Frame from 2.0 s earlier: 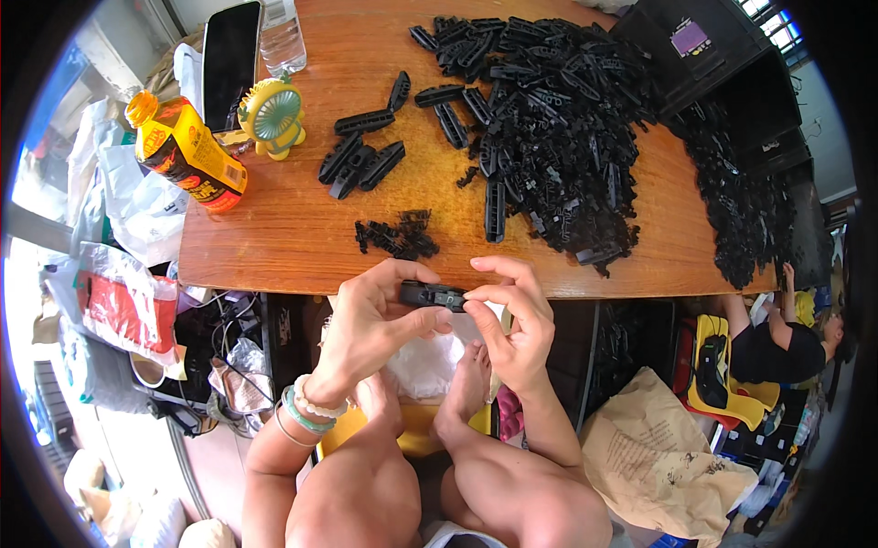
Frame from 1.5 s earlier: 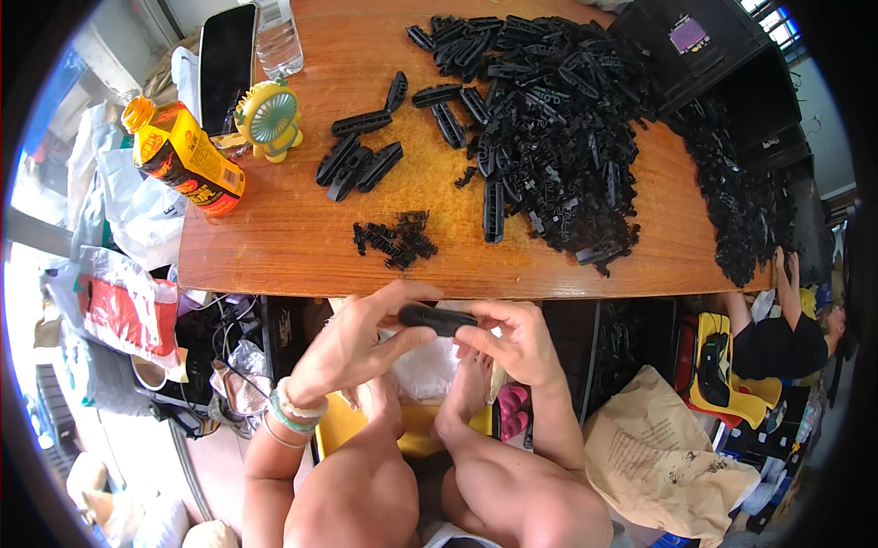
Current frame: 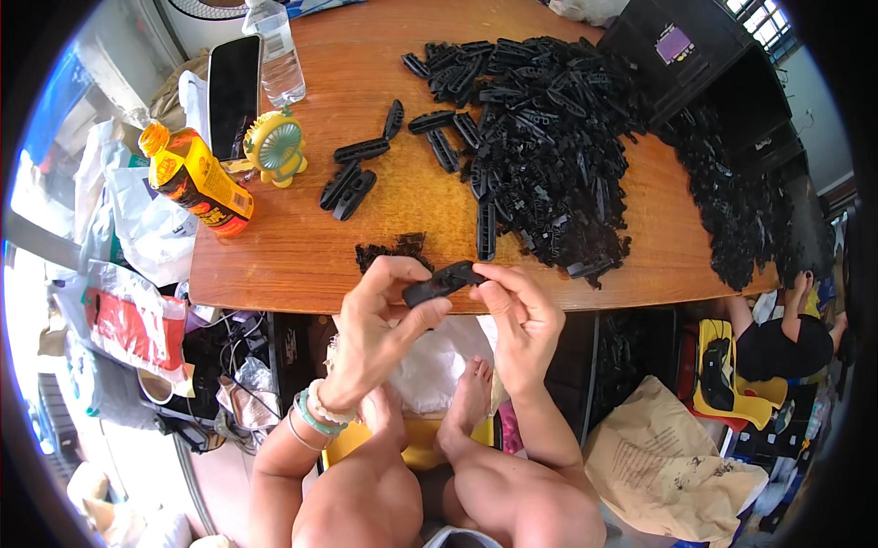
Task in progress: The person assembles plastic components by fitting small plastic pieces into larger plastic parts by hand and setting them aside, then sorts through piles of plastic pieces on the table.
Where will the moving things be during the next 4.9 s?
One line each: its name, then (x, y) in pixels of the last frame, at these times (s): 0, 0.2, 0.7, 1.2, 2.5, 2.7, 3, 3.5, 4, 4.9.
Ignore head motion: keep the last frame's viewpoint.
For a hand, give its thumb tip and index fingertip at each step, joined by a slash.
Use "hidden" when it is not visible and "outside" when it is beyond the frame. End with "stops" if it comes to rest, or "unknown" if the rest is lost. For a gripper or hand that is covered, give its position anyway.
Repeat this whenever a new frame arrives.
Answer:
black oblong plastic housing: (440, 284) (449, 303) (427, 301) (435, 314) hidden hidden hidden hidden hidden hidden
black oblong plastic housing: (355, 195) (355, 195) (355, 195) (355, 195) (404, 276) (404, 278) (411, 282) (432, 363) hidden hidden
black oblong plastic housing: (339, 185) (339, 185) (339, 185) (339, 185) (339, 185) (339, 185) (339, 185) (339, 185) (353, 183) (428, 272)
left hand: (443, 305)/(426, 278) (444, 314)/(428, 284) (438, 318)/(421, 292) (432, 323)/(425, 296) (413, 291)/(404, 264) (415, 290)/(404, 267) (409, 291)/(401, 271) (352, 211)/(344, 196) (348, 194)/(336, 186) (430, 286)/(414, 262)
right hand: (481, 284)/(477, 267) (479, 292)/(472, 275) (466, 304)/(461, 288) (453, 327)/(451, 303) (448, 285)/(443, 266) (452, 295)/(445, 270) (437, 299)/(438, 271) (434, 359)/(439, 345) (417, 230)/(418, 222) (478, 278)/(478, 264)

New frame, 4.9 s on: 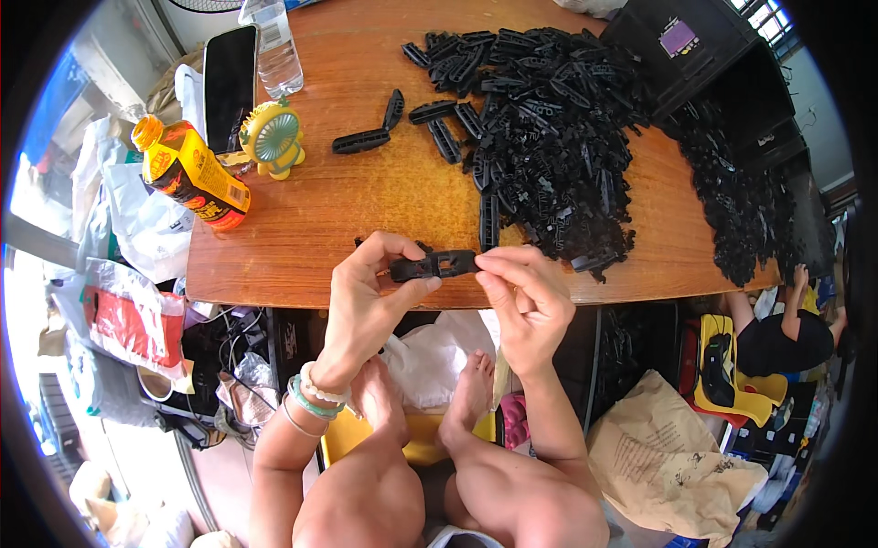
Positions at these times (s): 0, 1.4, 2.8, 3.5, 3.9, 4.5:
black oblong plastic housing: (361, 141) (361, 141) (403, 242) (450, 295) (454, 298) (447, 287)
small black plastic insert: hidden hidden (459, 249) (478, 262) hidden hidden
left hand: (432, 279)/(416, 255) (447, 281)/(428, 258) (407, 256)/(401, 227) (448, 294)/(444, 264) (455, 312)/(453, 282) (443, 298)/(437, 273)
right hand: (483, 272)/(483, 257) (470, 286)/(472, 269) (478, 251)/(470, 235) (495, 273)/(496, 255) (470, 300)/(471, 288) (471, 300)/(474, 278)

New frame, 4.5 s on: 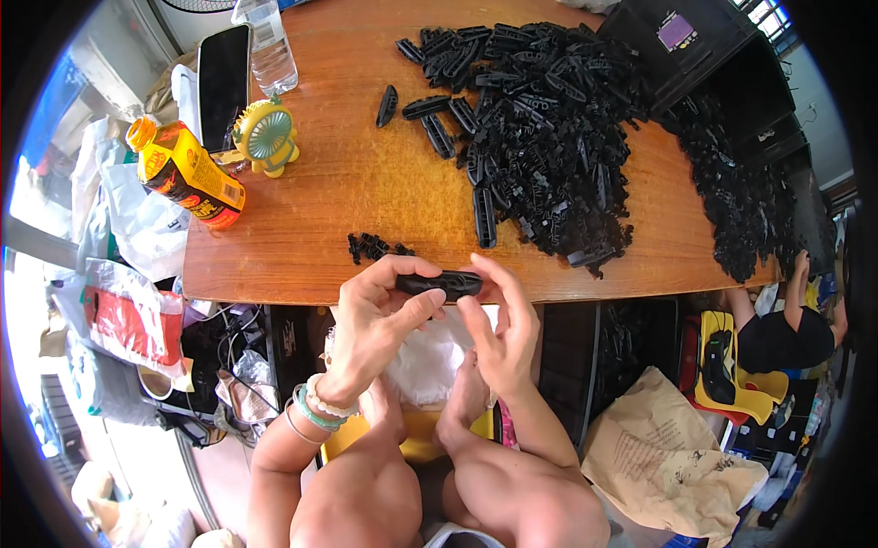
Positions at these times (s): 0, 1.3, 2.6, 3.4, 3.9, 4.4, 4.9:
black oblong plastic housing: (387, 105) (433, 235) (459, 300) (466, 296) hidden hidden hidden
black oblong plastic housing: (483, 216) (483, 216) (483, 216) (483, 216) (492, 229) (459, 267) (468, 293)
left hand: (437, 294)/(430, 269) (415, 249)/(415, 220) (460, 316)/(440, 282) (463, 304)/(455, 282) (467, 244)/(495, 218) (454, 284)/(452, 251) (467, 308)/(449, 258)
right hand: (465, 297)/(468, 274) (523, 236)/(530, 223) (490, 298)/(485, 290) (483, 306)/(479, 289) (496, 261)/(511, 248) (500, 278)/(497, 269) (489, 293)/(487, 282)

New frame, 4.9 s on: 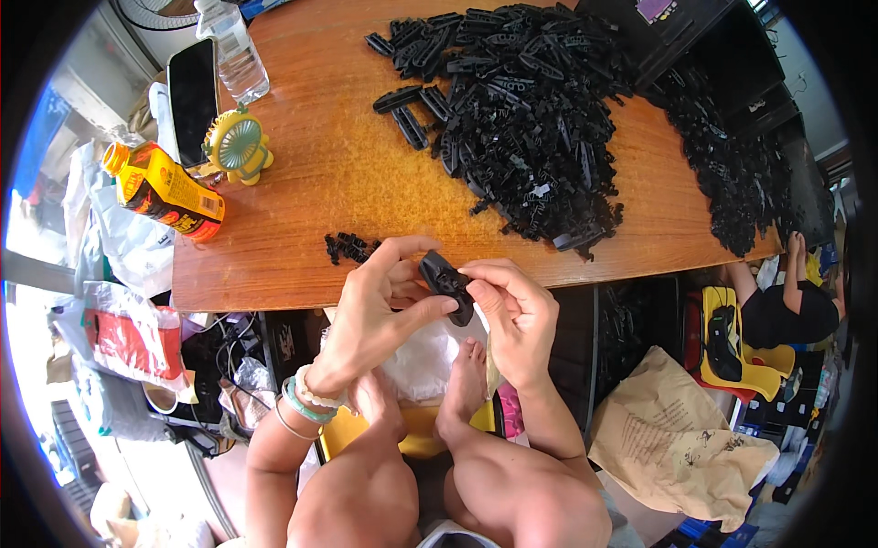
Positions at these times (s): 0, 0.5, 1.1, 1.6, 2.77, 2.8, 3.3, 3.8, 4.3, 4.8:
black oblong plastic housing: (446, 286) (433, 285) (435, 284) (441, 288) (397, 340) (397, 340) hidden hidden hidden hidden
black oblong plastic housing: hidden hidden hidden hidden hidden hidden hidden (412, 214) (377, 189) (374, 207)
bunch of small black plastic pieces: hidden (532, 195) (532, 195) (532, 195) (532, 195) (518, 167) (457, 159) (443, 165) (449, 173) (449, 173)
left hand: (447, 302)/(424, 252) (441, 301)/(410, 262) (444, 295)/(410, 264) (445, 301)/(425, 266) (445, 160)/(485, 128) (445, 161)/(486, 126) (400, 201)/(414, 155) (393, 225)/(405, 194) (377, 205)/(383, 179) (379, 227)/(373, 197)
right hand: (469, 285)/(466, 273) (469, 288)/(474, 278) (470, 285)/(475, 276) (474, 288)/(482, 279) (485, 252)/(498, 221) (487, 230)/(504, 198) (447, 196)/(456, 155) (460, 194)/(459, 183) (441, 209)/(433, 185) (446, 206)/(444, 194)

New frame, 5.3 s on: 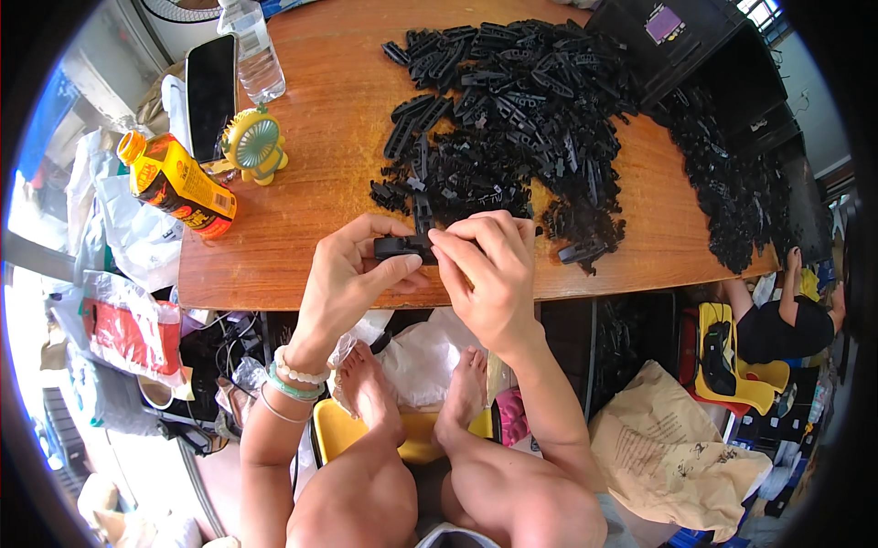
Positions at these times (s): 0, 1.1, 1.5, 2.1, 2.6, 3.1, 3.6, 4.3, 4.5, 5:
black oblong plastic housing: (423, 215) (408, 209) (373, 195) (391, 247) (406, 254) hidden hidden hidden hidden hidden
black oblong plastic housing: (397, 138) (397, 138) (397, 138) (397, 138) (397, 138) (397, 138) (395, 134) (404, 253) (404, 272) (425, 276)
left hand: (413, 261)/(407, 237) (411, 220)/(384, 221) (363, 201)/(349, 208) (408, 262)/(402, 236) (406, 267)/(410, 234) (350, 279)/(347, 241) (400, 136)/(388, 120) (396, 251)/(401, 237) (407, 272)/(409, 254) (424, 269)/(421, 241)
right hand: (442, 254)/(437, 236) (440, 200)/(439, 192) (434, 187)/(430, 183) (428, 249)/(420, 236) (428, 261)/(434, 240) (437, 306)/(441, 295) (418, 191)/(423, 190) (458, 243)/(448, 231) (441, 258)/(430, 249) (460, 259)/(447, 250)

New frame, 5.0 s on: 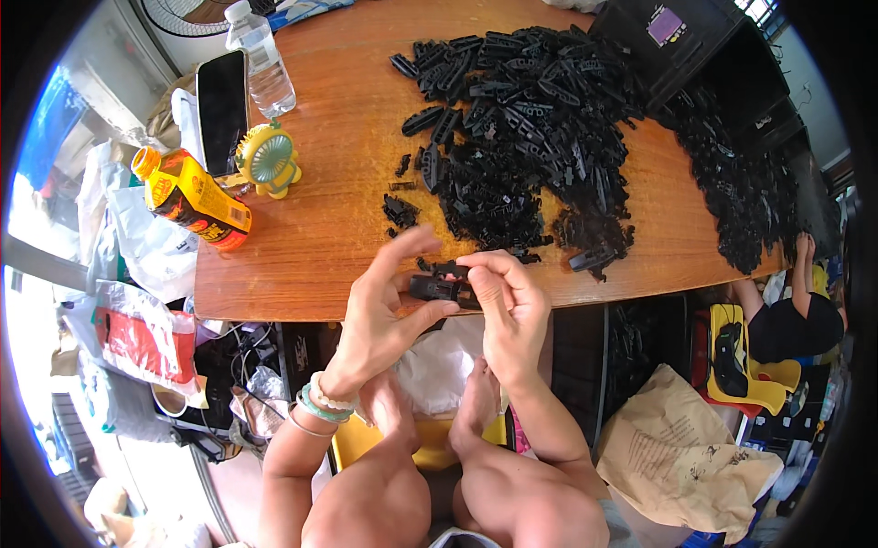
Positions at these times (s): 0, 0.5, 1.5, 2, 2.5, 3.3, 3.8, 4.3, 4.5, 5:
black oblong plastic housing: (431, 167) (431, 167) (431, 159) (410, 183) (440, 254) (441, 276) (447, 278) (456, 358) hidden hidden
black oblong plastic housing: (423, 119) (423, 119) (423, 119) (423, 119) (423, 119) (423, 119) (423, 119) (423, 119) (423, 119) (389, 154)
left hand: (438, 281)/(435, 253) (437, 302)/(431, 275) (438, 178)/(401, 183) (402, 197)/(389, 175) (447, 264)/(430, 243) (451, 286)/(423, 257) (440, 287)/(418, 271) (413, 209)/(409, 199) (405, 120)/(410, 97) (374, 165)/(377, 142)
right hand: (473, 270)/(460, 261) (465, 284)/(464, 274) (478, 223)/(476, 210) (511, 191)/(513, 182) (474, 244)/(469, 234) (474, 273)/(474, 262) (474, 289)/(476, 261) (471, 363)/(461, 337) (489, 322)/(481, 303) (503, 201)/(506, 191)

